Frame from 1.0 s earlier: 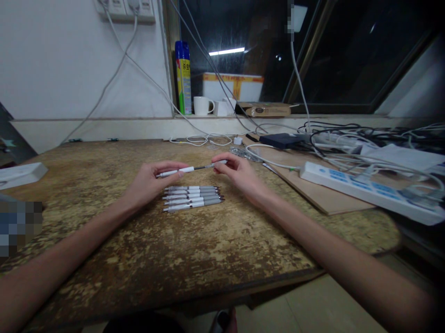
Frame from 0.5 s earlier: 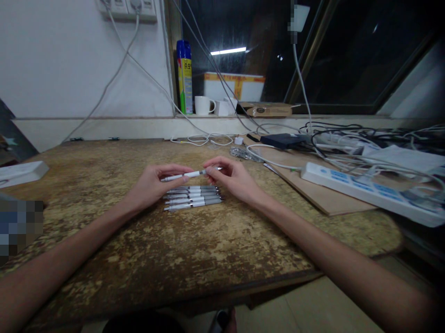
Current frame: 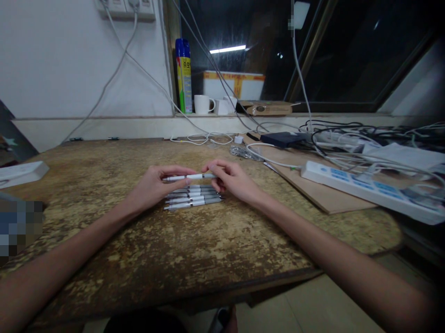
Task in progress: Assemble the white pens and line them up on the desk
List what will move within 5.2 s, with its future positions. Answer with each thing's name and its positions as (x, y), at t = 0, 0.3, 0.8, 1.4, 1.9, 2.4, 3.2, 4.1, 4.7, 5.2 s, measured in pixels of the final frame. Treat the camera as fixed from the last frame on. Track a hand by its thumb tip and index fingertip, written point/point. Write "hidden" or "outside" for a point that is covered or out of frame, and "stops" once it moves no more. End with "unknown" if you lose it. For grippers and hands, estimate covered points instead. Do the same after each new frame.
white retractable pen: (189, 177) (189, 177) (190, 176) (191, 177) (184, 166) (205, 147) (222, 150) stops
left hand: (193, 181)/(195, 176) (192, 181)/(194, 175) (192, 180)/(195, 173) (193, 181)/(195, 177) (186, 166)/(190, 161) (173, 155)/(182, 158) (173, 159)/(181, 164) stops
right hand: (208, 165)/(202, 173) (208, 166)/(202, 173) (204, 173)/(201, 169) (204, 171)/(200, 174) (193, 163)/(188, 163) (203, 115)/(196, 124) (238, 115)/(225, 125) (243, 116)/(231, 121) (242, 114)/(226, 116) (239, 116)/(226, 115)

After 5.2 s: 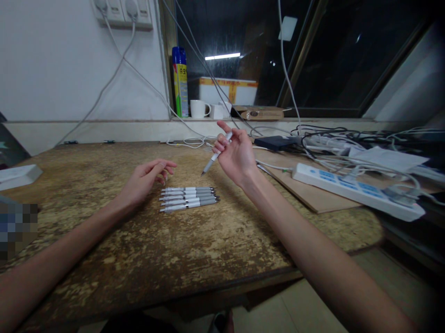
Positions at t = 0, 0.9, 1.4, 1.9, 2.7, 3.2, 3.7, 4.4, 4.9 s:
white retractable pen: (218, 152) (218, 152) (219, 151) (219, 152) (218, 152) (220, 151) (219, 151) (185, 161) (185, 174)
left hand: (169, 163)/(177, 167) (168, 162)/(177, 167) (169, 162)/(177, 167) (168, 162)/(177, 167) (169, 163)/(177, 167) (170, 164)/(177, 167) (170, 164)/(177, 167) (178, 167)/(178, 157) (173, 171)/(171, 176)
right hand: (232, 122)/(220, 121) (233, 121)/(221, 120) (232, 120)/(221, 121) (233, 121)/(221, 121) (232, 120)/(218, 122) (234, 118)/(219, 121) (233, 117)/(218, 122) (184, 162)/(186, 162) (195, 170)/(198, 175)

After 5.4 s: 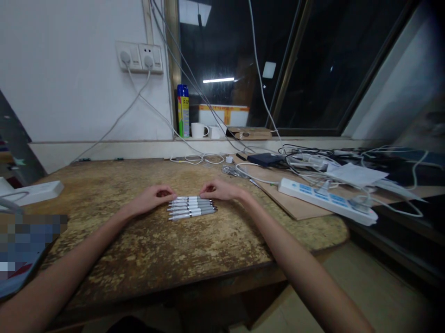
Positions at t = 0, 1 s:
left hand: (179, 196)/(177, 200) (166, 186)/(166, 191)
right hand: (199, 197)/(200, 199) (216, 183)/(210, 184)

